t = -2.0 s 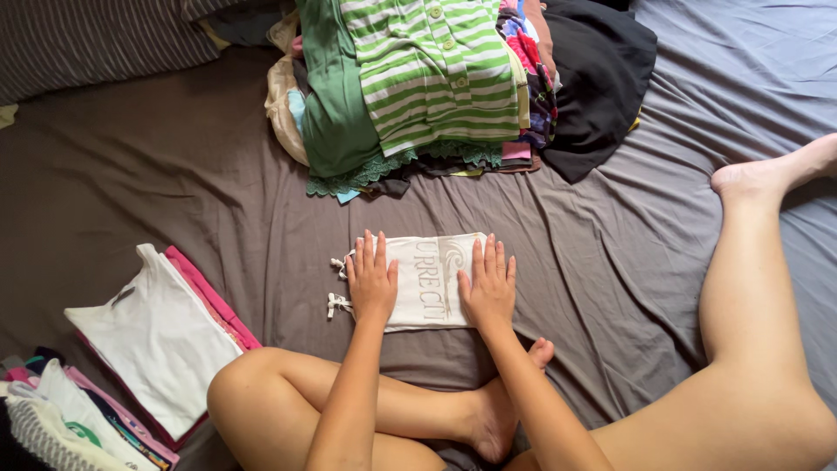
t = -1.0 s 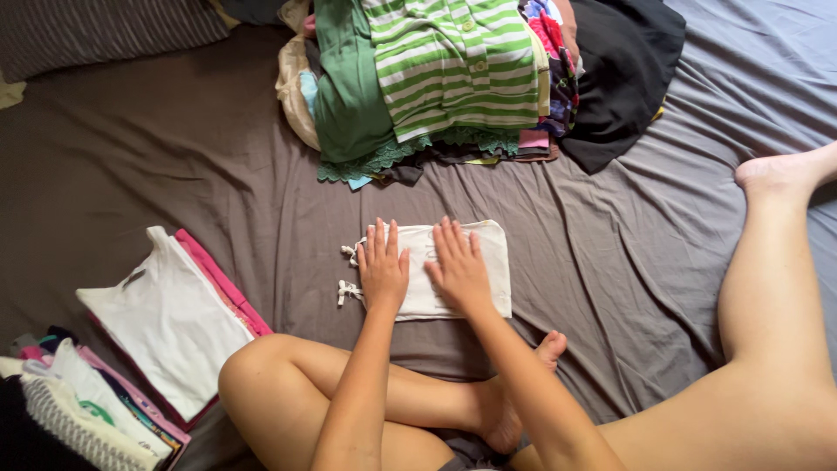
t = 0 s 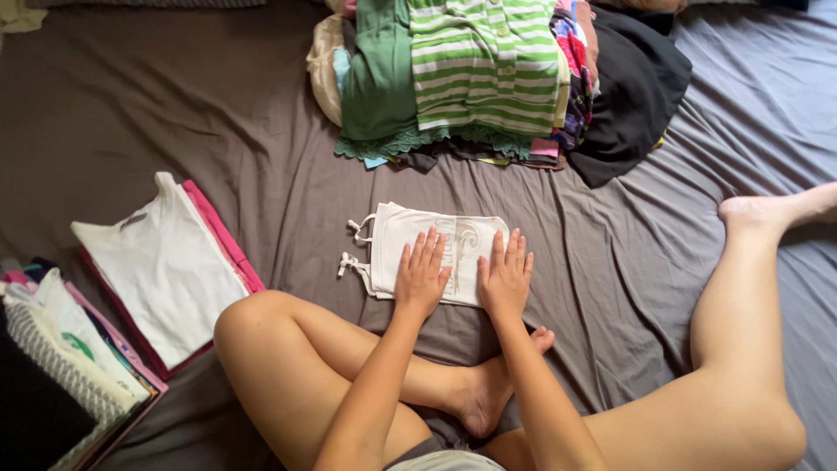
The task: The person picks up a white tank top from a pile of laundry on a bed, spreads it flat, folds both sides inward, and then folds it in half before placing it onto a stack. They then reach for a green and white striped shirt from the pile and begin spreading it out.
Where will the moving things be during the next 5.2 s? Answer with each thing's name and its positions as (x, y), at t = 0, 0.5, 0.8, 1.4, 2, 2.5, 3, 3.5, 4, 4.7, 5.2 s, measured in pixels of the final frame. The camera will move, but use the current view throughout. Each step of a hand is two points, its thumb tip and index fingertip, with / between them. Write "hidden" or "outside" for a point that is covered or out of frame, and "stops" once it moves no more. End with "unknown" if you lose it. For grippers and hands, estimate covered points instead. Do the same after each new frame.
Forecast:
white tank top with knotted straps: (439, 258) (443, 251) (442, 248) (470, 232) (469, 263) (470, 259) stops
left hand: (450, 268)/(440, 235) (406, 276)/(406, 266) (400, 265)/(409, 266) (419, 216)/(453, 217) (428, 299)/(425, 293) (433, 307)/(426, 305) (433, 300)/(425, 306) (434, 306)/(430, 300) (439, 308)/(434, 304) (439, 310)/(430, 309) (422, 306)/(415, 307)
right hand: (481, 258)/(501, 232) (491, 263)/(515, 245) (479, 252)/(479, 252) (483, 307)/(473, 289) (501, 306)/(505, 291) (487, 254)/(485, 227) (530, 178)/(534, 176) (510, 310)/(523, 311) (510, 316)/(523, 316) stops

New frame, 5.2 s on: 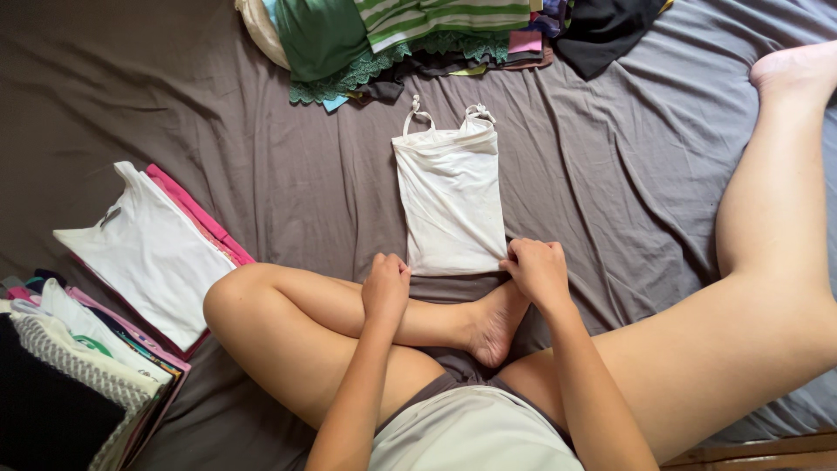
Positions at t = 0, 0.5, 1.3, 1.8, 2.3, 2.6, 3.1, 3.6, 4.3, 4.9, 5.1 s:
left hand: (407, 267)/(400, 269) (411, 257)/(400, 260) (412, 257)/(400, 264) (445, 224)/(440, 195) (442, 227)/(411, 197) (438, 229)/(412, 200) (442, 225)/(412, 196) (440, 226)/(411, 197) (419, 252)/(389, 242) (426, 256)/(423, 255) (423, 262)/(418, 253)
right hand: (503, 261)/(514, 259) (503, 250)/(511, 256) (503, 211)/(515, 217) (448, 219)/(437, 186) (482, 154)/(505, 119) (416, 236)/(404, 198) (432, 196)/(434, 157) (437, 188)/(442, 150) (488, 244)/(508, 214) (481, 251)/(496, 243) (485, 249)/(487, 242)

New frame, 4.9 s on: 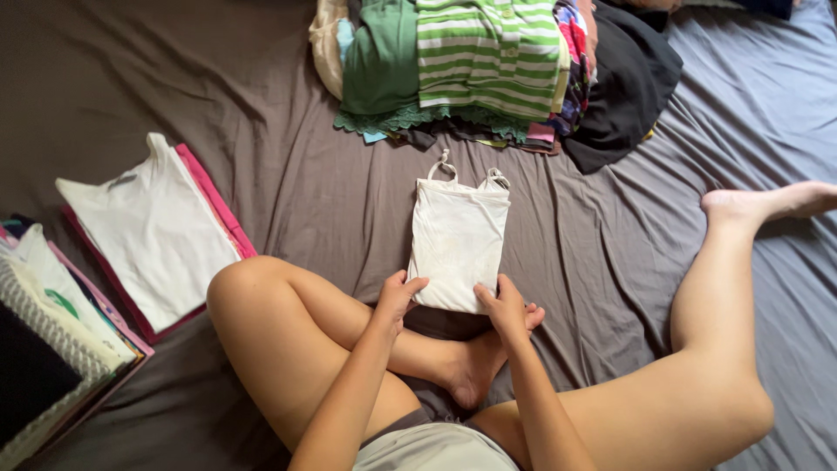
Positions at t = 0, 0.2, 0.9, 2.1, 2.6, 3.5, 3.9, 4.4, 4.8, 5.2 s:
white tank top with knotted straps: (459, 246) (456, 246) (166, 184) (152, 220) (155, 238) stops
left hand: (426, 279)/(422, 278) (423, 283)/(419, 274) (125, 201)/(124, 183) (161, 284)/(157, 283) (147, 285)/(115, 287) (154, 259)/(116, 242) (195, 254)/(161, 231) (356, 176)/(351, 148) (423, 135)/(414, 122) (426, 111)/(414, 117)
right hand: (478, 288)/(491, 285) (484, 285)/(486, 281) (217, 153)/(227, 148) (245, 247)/(254, 243) (253, 238)/(253, 239) (229, 251)/(224, 241) (309, 199)/(311, 194) (466, 232)/(479, 206) (471, 225)/(484, 197) (469, 225)/(481, 197)

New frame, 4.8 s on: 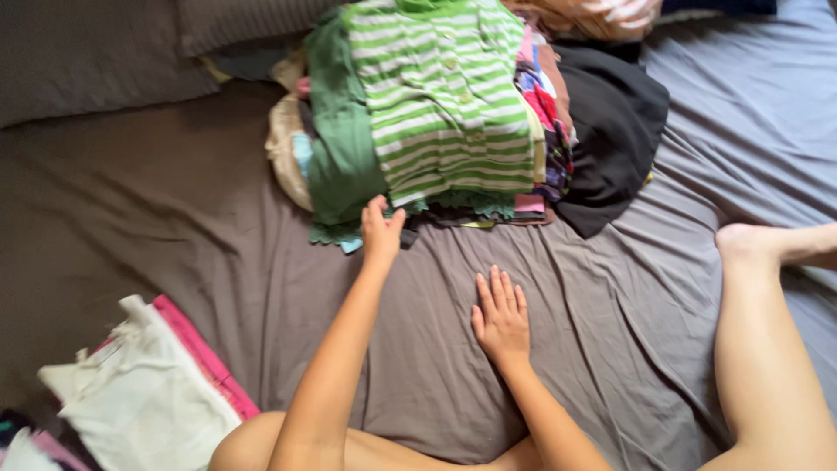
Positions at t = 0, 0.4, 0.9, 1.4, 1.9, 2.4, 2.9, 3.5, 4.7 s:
green and white striped shirt: (445, 92) (436, 98) (444, 116) (458, 160) (480, 251) (502, 300) (510, 310) (502, 303) (499, 314)
left hand: (402, 213)/(390, 201) (399, 189)/(388, 196) (395, 248)/(403, 245) (443, 348)/(450, 353) (455, 354)/(479, 344) (405, 271)/(407, 265) (409, 322)/(408, 318) (375, 276)/(358, 279) (343, 319)/(358, 316)
right hand: (476, 307)/(482, 275) (474, 307)/(479, 274) (474, 311)/(480, 278) (484, 331)/(455, 320) (543, 432)/(538, 392) (619, 448)/(617, 410) (510, 434)/(513, 395) (487, 396)/(499, 354) (594, 382)/(591, 355)

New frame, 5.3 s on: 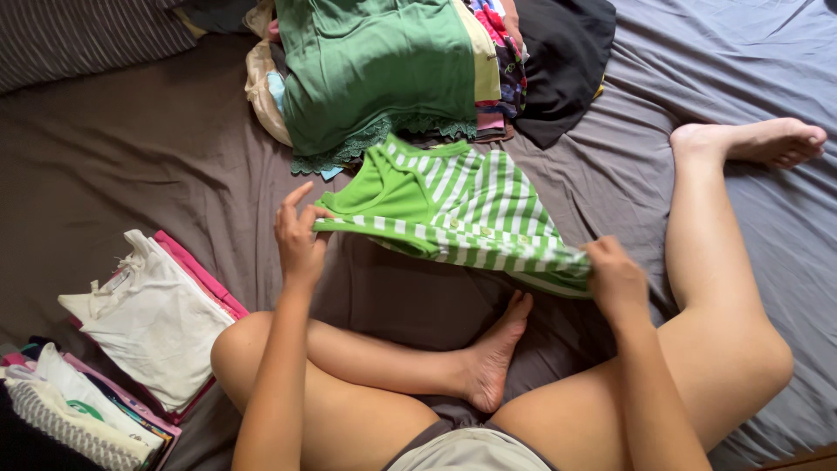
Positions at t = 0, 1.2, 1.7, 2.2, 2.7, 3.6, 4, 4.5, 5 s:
green and white striped shirt: (464, 220) (459, 183) (458, 177) (445, 187) (450, 185) (442, 185) (449, 183) (463, 167) (457, 185)
left hand: (314, 230)/(323, 214) (303, 200)/(289, 196) (334, 234)/(319, 241) (296, 257)/(287, 252) (299, 248)/(285, 232) (315, 260)/(320, 246) (300, 260)/(301, 249) (315, 220)/(308, 210) (304, 239)/(293, 223)
right hand: (597, 269)/(583, 248) (561, 166)/(579, 146) (580, 233)/(603, 237) (603, 226)/(621, 217) (551, 227)/(563, 206) (591, 243)/(578, 231) (601, 235)/(589, 222) (599, 198)/(608, 194) (610, 198)/(617, 202)

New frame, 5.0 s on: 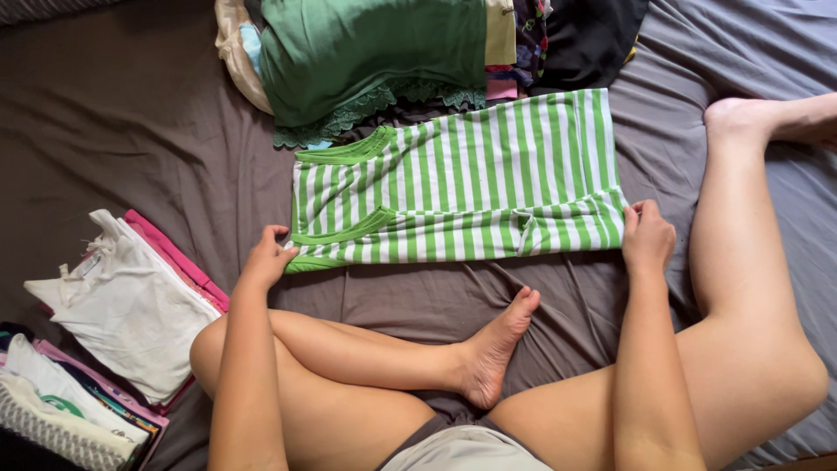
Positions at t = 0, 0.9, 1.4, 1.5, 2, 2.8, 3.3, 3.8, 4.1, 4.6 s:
green and white striped shirt: (460, 190) (464, 199) (464, 199) (464, 199) (464, 199) (464, 199) (464, 199) (464, 199) (460, 206) (466, 211)
left hand: (296, 250)/(283, 231) (436, 244)/(420, 208) (434, 244)/(420, 208) (433, 245)/(420, 208) (431, 242)/(419, 207) (433, 240)/(421, 205) (481, 248)/(470, 212) (310, 197)/(301, 183) (306, 191)/(291, 182) (306, 182)/(294, 186)
right hand: (630, 206)/(637, 209) (560, 213)/(589, 182) (570, 212)/(598, 182) (581, 212)/(613, 185) (532, 218)/(553, 186) (585, 210)/(611, 180) (582, 208)/(608, 179) (528, 220)/(541, 186) (517, 227)/(528, 194) (484, 210)/(494, 176)

